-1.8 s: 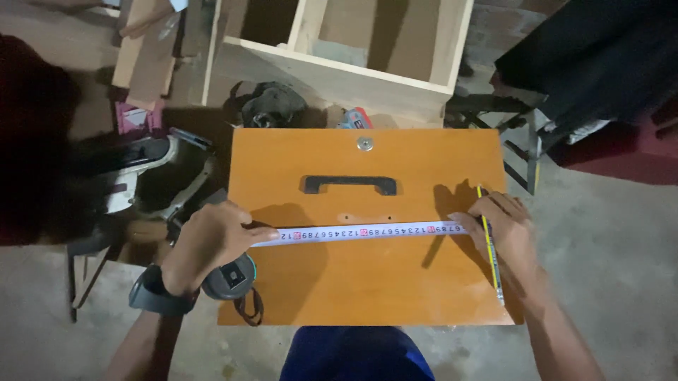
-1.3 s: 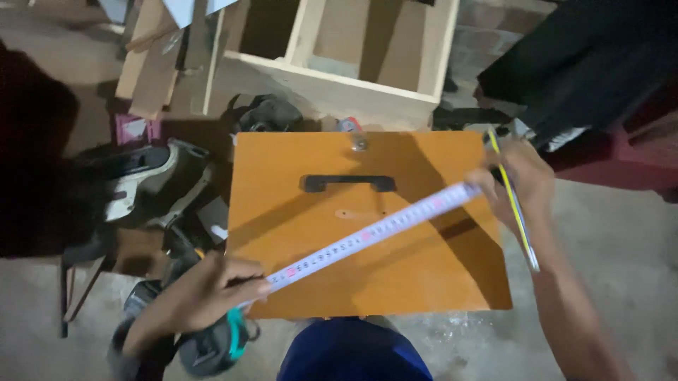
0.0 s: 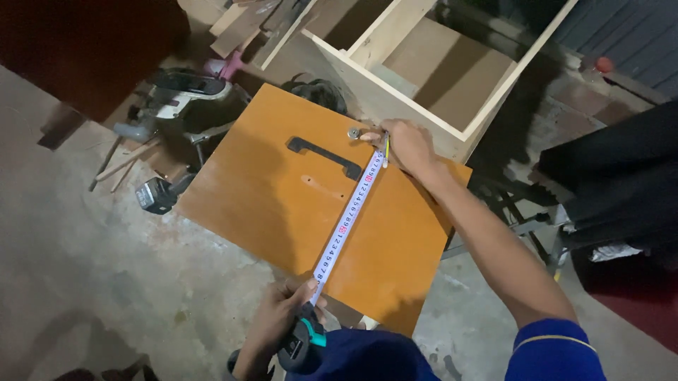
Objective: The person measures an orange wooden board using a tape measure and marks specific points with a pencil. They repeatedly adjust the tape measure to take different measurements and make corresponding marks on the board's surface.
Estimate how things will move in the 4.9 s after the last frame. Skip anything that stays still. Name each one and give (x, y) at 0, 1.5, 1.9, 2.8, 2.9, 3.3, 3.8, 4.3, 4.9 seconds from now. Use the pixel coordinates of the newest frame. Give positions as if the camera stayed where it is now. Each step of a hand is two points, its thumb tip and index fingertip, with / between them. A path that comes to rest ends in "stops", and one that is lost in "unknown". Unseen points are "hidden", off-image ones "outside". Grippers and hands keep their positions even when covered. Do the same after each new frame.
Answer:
black and teal tape measure: (302, 341) (296, 339) (302, 339) (320, 327) (317, 329) (312, 332) stops
yellow and black pencil: (387, 149) (384, 141) (378, 123) (359, 140) (357, 139) (353, 139) (361, 136) (359, 140) (359, 141)
left hand: (315, 279)/(327, 304) (316, 282)/(330, 303) (317, 281)/(328, 296) (329, 272)/(328, 287) (325, 272)/(324, 287) (320, 278)/(324, 291) (322, 278)/(325, 282) (319, 273)/(326, 285) (324, 273)/(329, 284)
right hand: (375, 138)/(383, 144) (361, 180)/(357, 183) (366, 172)/(365, 174) (353, 176)/(356, 179) (352, 177)/(354, 180) stops

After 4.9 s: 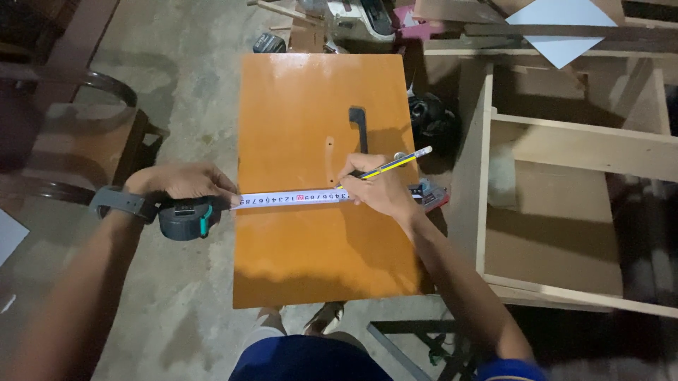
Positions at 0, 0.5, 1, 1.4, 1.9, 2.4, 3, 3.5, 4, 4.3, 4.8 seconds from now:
black and teal tape measure: (185, 218) (188, 219) (182, 208) (192, 155) (205, 156) (201, 153) (193, 147) (196, 150) stops
yellow and black pencil: (383, 167) (383, 169) (376, 160) (377, 116) (362, 96) (389, 92) (381, 100) (378, 104) (381, 105) (384, 108) (379, 109)
black pull handle: (362, 134) (362, 134) (362, 134) (364, 95) (353, 57) (343, 51) stops
left hand: (244, 204)/(239, 214) (243, 203)/(238, 211) (240, 190)/(232, 200) (236, 143)/(235, 149) (254, 142)/(249, 140) (244, 131)/(248, 134) (237, 131)/(245, 139) (236, 135)/(241, 144) (239, 139)/(242, 149) (237, 136)/(243, 147) (239, 145)/(242, 153)
right hand: (347, 180)/(340, 182) (344, 182)/(339, 184) (360, 139)/(370, 125) (376, 111)/(376, 95) (364, 76)/(367, 70) (352, 69)/(347, 80) (335, 118)/(335, 120) (336, 122)/(334, 123) (340, 126)/(335, 126) (336, 127)/(335, 129) (334, 128)/(334, 131)

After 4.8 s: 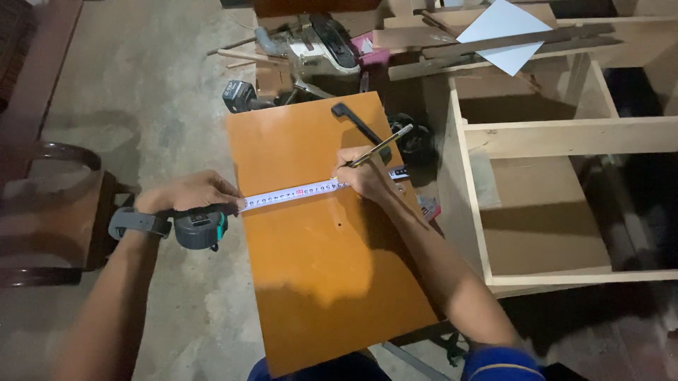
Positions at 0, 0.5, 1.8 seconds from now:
yellow and black pencil: (374, 150) (375, 151) (416, 134)
left hand: (244, 209)/(247, 214) (243, 207)/(246, 212) (240, 190)/(238, 196)
right hand: (334, 175)/(334, 178) (335, 175)/(336, 178) (364, 153)/(359, 144)

